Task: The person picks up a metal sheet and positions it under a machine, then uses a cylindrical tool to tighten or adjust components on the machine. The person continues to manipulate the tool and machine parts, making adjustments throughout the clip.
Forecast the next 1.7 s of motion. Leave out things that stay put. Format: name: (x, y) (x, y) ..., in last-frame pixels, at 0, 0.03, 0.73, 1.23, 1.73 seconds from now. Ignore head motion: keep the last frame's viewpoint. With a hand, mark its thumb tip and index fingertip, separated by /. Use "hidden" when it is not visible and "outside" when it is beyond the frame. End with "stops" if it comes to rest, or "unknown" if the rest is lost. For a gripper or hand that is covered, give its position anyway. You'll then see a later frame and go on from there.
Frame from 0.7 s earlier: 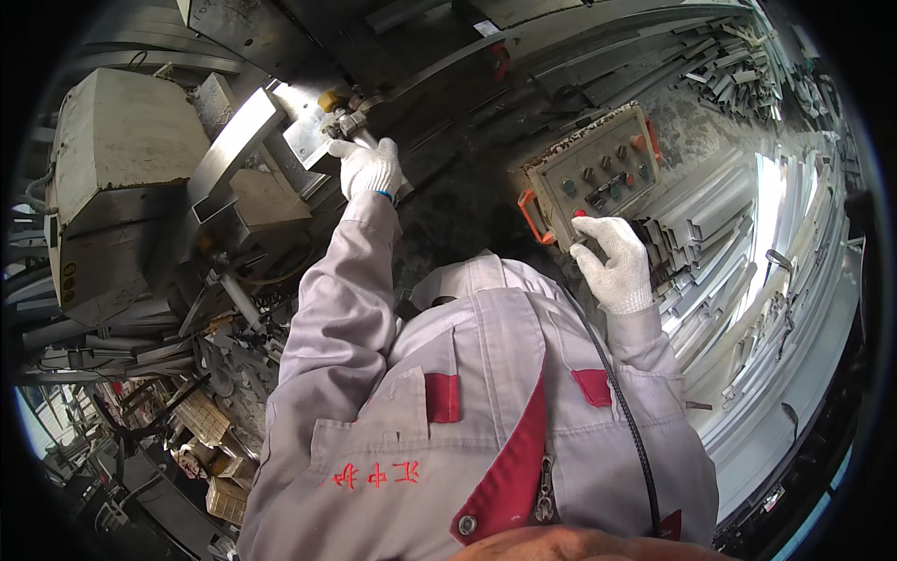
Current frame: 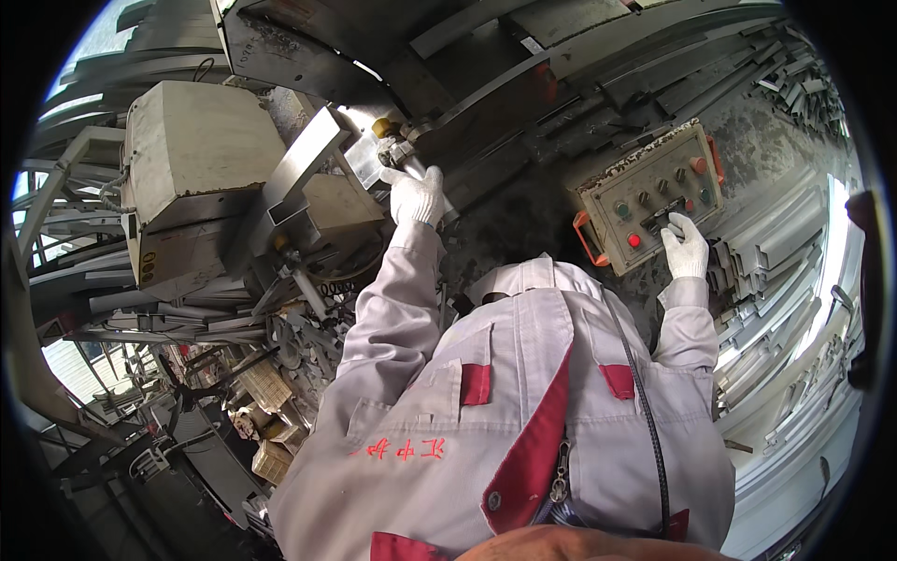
right hand: (666, 230)/(673, 213) (664, 231)/(670, 213) (667, 251)/(673, 234) (641, 281)/(648, 264) (607, 358)/(615, 348)

